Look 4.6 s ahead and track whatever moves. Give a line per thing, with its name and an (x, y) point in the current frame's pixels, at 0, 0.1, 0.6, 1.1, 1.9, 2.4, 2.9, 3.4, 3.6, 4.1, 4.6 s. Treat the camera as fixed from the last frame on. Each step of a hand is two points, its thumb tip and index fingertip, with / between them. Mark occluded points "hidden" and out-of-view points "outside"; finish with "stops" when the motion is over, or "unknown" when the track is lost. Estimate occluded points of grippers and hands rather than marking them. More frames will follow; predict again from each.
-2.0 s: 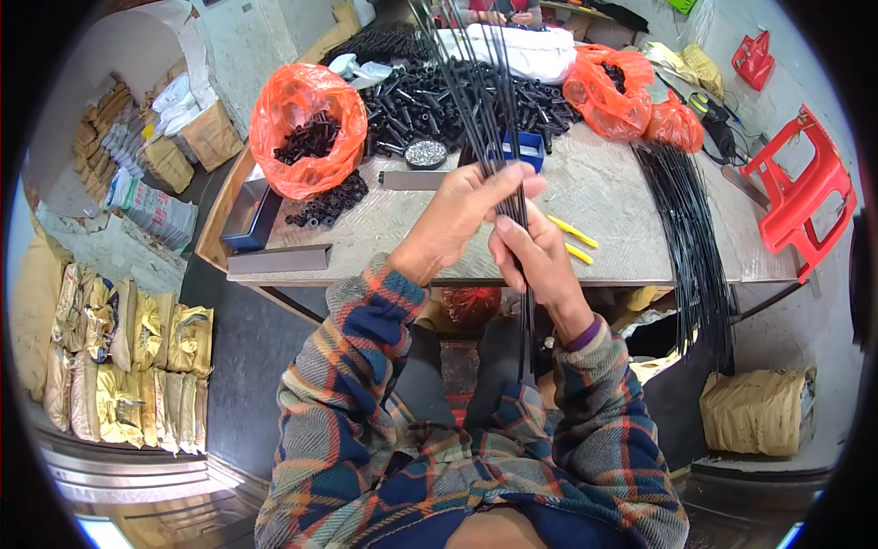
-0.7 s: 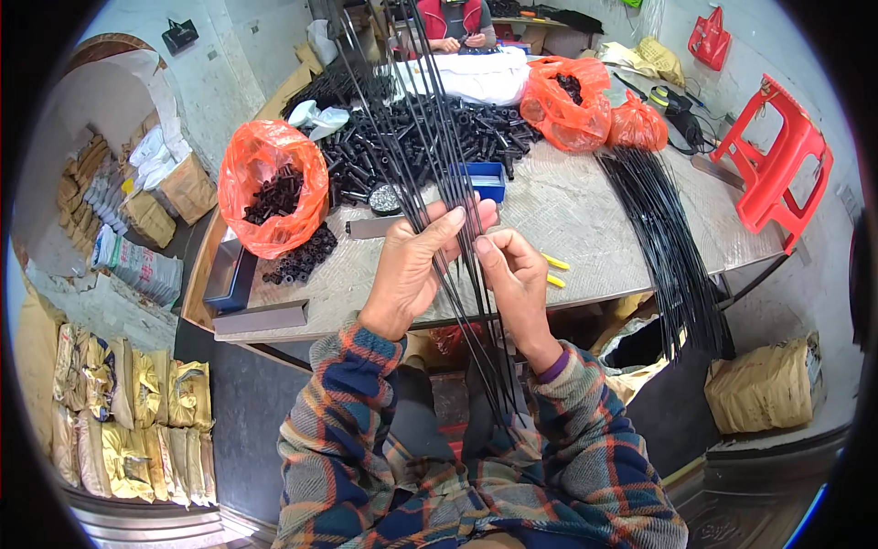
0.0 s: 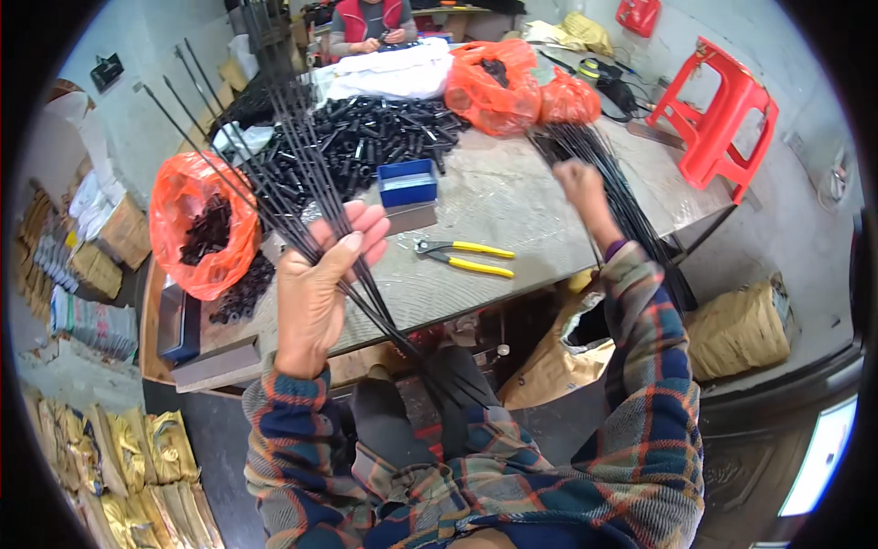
bundle of black umbrella ribs: (327, 247) (331, 245) (355, 254) (326, 293) (346, 289) (372, 321) stops
few loose black ribs: (576, 199) (564, 217) (559, 210) stops
left hand: (352, 235)/(357, 207) (355, 235)/(358, 207) (355, 245)/(360, 229) (338, 270)/(343, 251) (339, 217)/(351, 200) (385, 363)/(378, 300) (373, 335)/(385, 300) (368, 351)/(383, 298) (362, 340)/(380, 295) stops
right hand: (556, 167)/(563, 178) (562, 209)/(569, 213) (381, 308)/(371, 324) (365, 366)/(347, 372) (380, 355)/(374, 356) (386, 377)/(376, 370) (411, 220)/(408, 226) (418, 181)/(417, 181) (419, 180)/(418, 178) (381, 198)/(376, 197) (351, 211)/(346, 212)

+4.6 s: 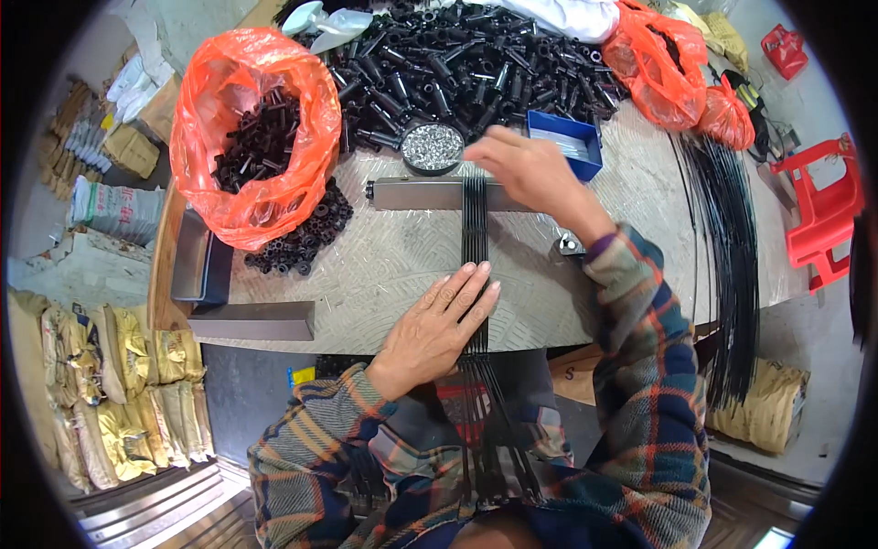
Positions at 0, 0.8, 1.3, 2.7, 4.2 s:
bundle of black umbrella ribs: (475, 316) (467, 316) hidden (473, 320) (471, 333)
thin silver wire: (469, 170) (493, 178) (488, 179) (484, 178) (471, 185)
left hand: (455, 333)/(491, 286) (468, 345)/(482, 287) unknown
right hand: (486, 162)/(478, 159) (523, 179)/(512, 176) (519, 179)/(508, 177) (508, 173)/(502, 171) (562, 139)/(560, 140)

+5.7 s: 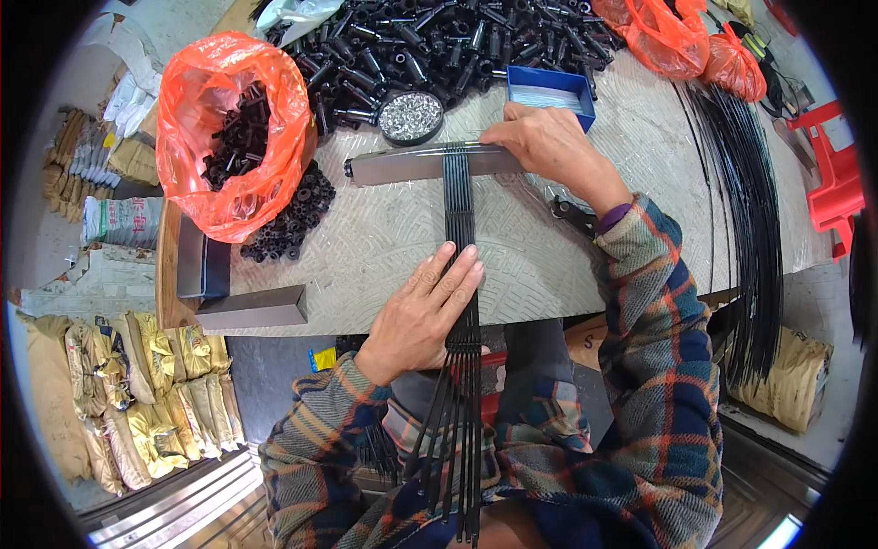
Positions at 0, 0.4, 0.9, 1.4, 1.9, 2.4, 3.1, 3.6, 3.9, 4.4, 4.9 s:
bundle of black umbrella ribs: (462, 305) (461, 307) (461, 308) (467, 301) (466, 283) (447, 349) (449, 408) (456, 401) (455, 409) (451, 386) (475, 281)
thin silver wire: (460, 144) (457, 144) (447, 144) (450, 142) (440, 146) hidden hidden hidden hidden hidden hidden
thin silver wire: hidden hidden hidden hidden hidden hidden (480, 388) (493, 365) (489, 400) (486, 413) hidden
left hand: (460, 329)/(477, 267) (468, 332)/(478, 266) (476, 335)/(478, 266) (479, 329)/(482, 262) (473, 309)/(478, 259) (493, 386)/(499, 291) (475, 385)/(501, 342) (491, 378)/(518, 344) (493, 395)/(517, 360) (493, 404)/(505, 348) (480, 336)/(500, 281)
right hand: (502, 137)/(492, 138) (501, 136)/(492, 134) (483, 137)/(476, 135) (492, 133)/(495, 130) (545, 83)/(547, 85) (619, 350)/(618, 328) (548, 376)/(529, 411) (571, 352)/(529, 400) (560, 385)/(514, 428) (551, 399)/(513, 436) (502, 495)/(499, 502)

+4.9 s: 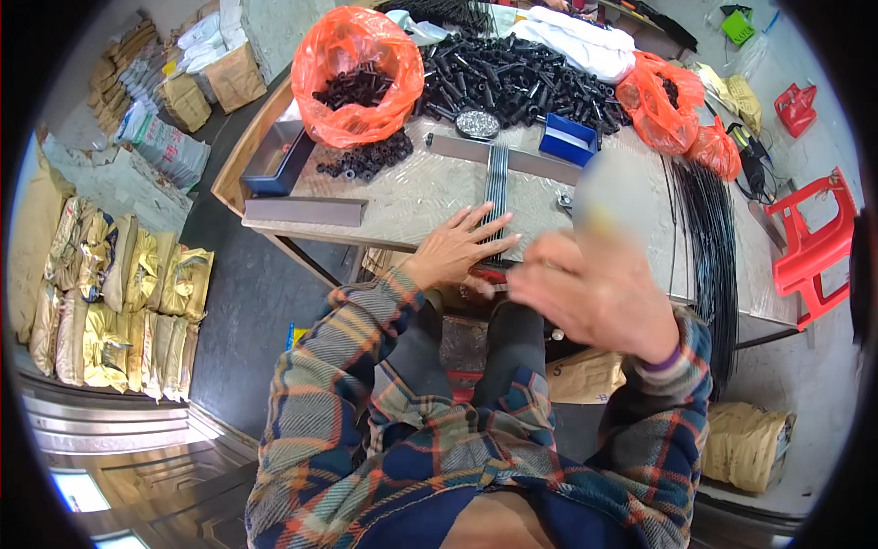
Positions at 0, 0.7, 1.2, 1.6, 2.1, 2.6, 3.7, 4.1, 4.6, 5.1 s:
bundle of black umbrella ribs: (495, 233) (454, 261) (474, 306) (447, 350) (461, 323) (469, 324) (459, 326) (455, 326) (455, 329) (456, 341)
thin silver wire: hidden hidden hidden hidden (460, 284) (468, 272) hidden hidden (445, 271) (446, 279)
handful of black plastic caps: hidden hidden hidden hidden hidden hidden (357, 100) (361, 69) (442, 156) (447, 166)
left hand: (487, 283)/(514, 235) (442, 277)/(428, 244) (465, 359)/(470, 346) (472, 355)/(475, 357) (476, 308)/(487, 313) (479, 295)/(492, 300) unknown
right hand: (530, 295)/(533, 282) (570, 407)/(569, 372) (463, 379)/(452, 369) (456, 398)/(455, 390) (510, 166)/(494, 162) (528, 80)/(532, 76) (369, 107)/(360, 101) (376, 70)/(360, 64) (455, 164)/(434, 156) (502, 167)/(504, 127)

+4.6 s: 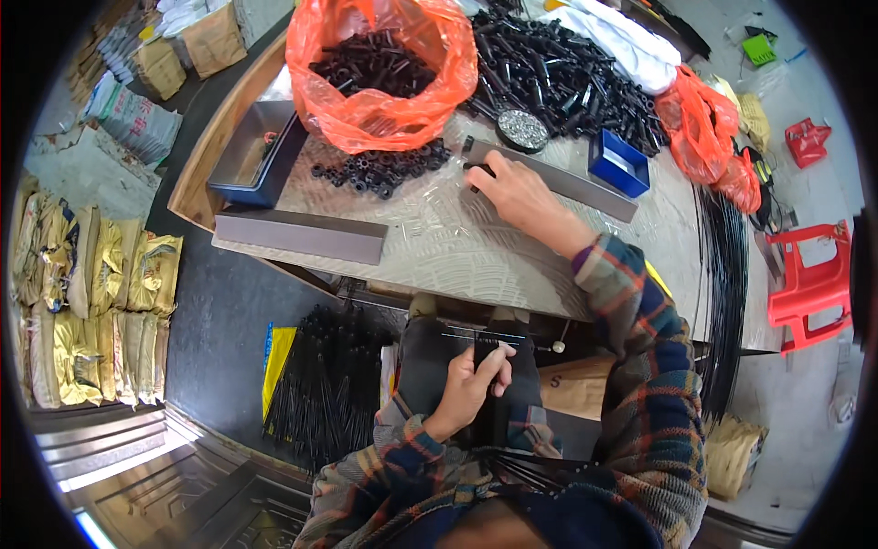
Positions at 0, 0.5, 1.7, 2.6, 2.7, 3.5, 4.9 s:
bundle of black umbrella ribs: (488, 391) (490, 405) (526, 440) (534, 462) (533, 462) (527, 460) (526, 461)
thin silver wire: (477, 339) (476, 346) (545, 371) (553, 403) (552, 402) (552, 389) (532, 393)
thin silver wire: (483, 331) (482, 340) (547, 362) (557, 396) (557, 394) (555, 382) (531, 387)
long black plastic umbrella runner: hidden hidden (592, 324) (570, 342) (568, 341) (556, 347) (554, 400)
short black plastic notch cap: hidden hidden (557, 347) (544, 372) (544, 371) (535, 378) (515, 382)
handful of black plastic caps: (477, 174) (486, 190) stops
left hand: (498, 353)/(508, 356) (499, 358)/(510, 359) (525, 375)/(535, 379) (544, 415)/(526, 383) (544, 414)/(526, 381) (541, 402)/(526, 383) (516, 409)/(504, 391)
right hand: (491, 185)/(466, 173) (549, 197)/(562, 150) (566, 332)/(555, 326) (543, 362)/(545, 355) (541, 362)/(544, 355) (525, 370)/(545, 361) (519, 415)/(517, 404)

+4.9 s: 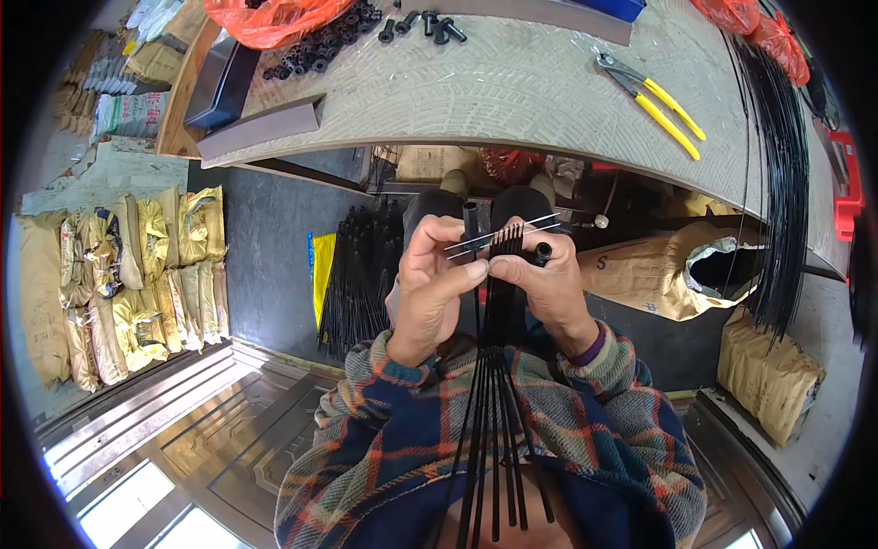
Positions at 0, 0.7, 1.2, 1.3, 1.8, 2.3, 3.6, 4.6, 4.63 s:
thin silver wire: (503, 240) (496, 245) (496, 244) (503, 239) (541, 236) (529, 232) (508, 228) (452, 242) (454, 242)
thin silver wire: (501, 232) (496, 239) (497, 236) (504, 234) (541, 232) (529, 227) (508, 224) (449, 235) (451, 234)
long black plastic umbrella runner: (540, 254) (527, 267) (527, 262) (535, 260) (530, 176) (515, 178) (487, 181) (399, 212) (401, 211)
left hand: (476, 259)/(458, 234) (464, 253)/(465, 237) (466, 262)/(471, 234) (474, 253)/(479, 223) (509, 244)/(513, 220) (504, 239)/(503, 209) (476, 239)/(486, 208) (406, 264)/(428, 211) (406, 266)/(428, 210)
right hand: (488, 271)/(489, 257) (476, 274)/(485, 252) (484, 268)/(483, 257) (507, 251)/(507, 239) (515, 171)/(489, 130) (489, 194)/(492, 145) (490, 254)/(575, 156) (443, 273)/(439, 261) (445, 273)/(438, 261)

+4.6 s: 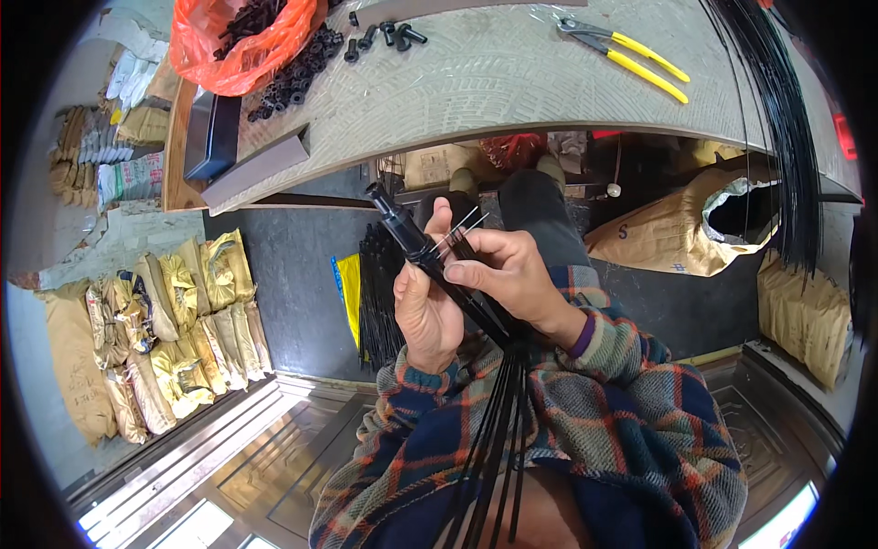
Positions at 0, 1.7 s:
bundle of black umbrella ribs: (508, 336) (365, 295)
thin silver wire: (456, 239) (413, 267)
thin silver wire: (451, 232) (412, 263)
long black plastic umbrella runner: (398, 220) (349, 254)
left hand: (412, 271)/(426, 213) (385, 277)/(362, 251)
right hand: (452, 271)/(446, 261) (394, 284)/(408, 271)

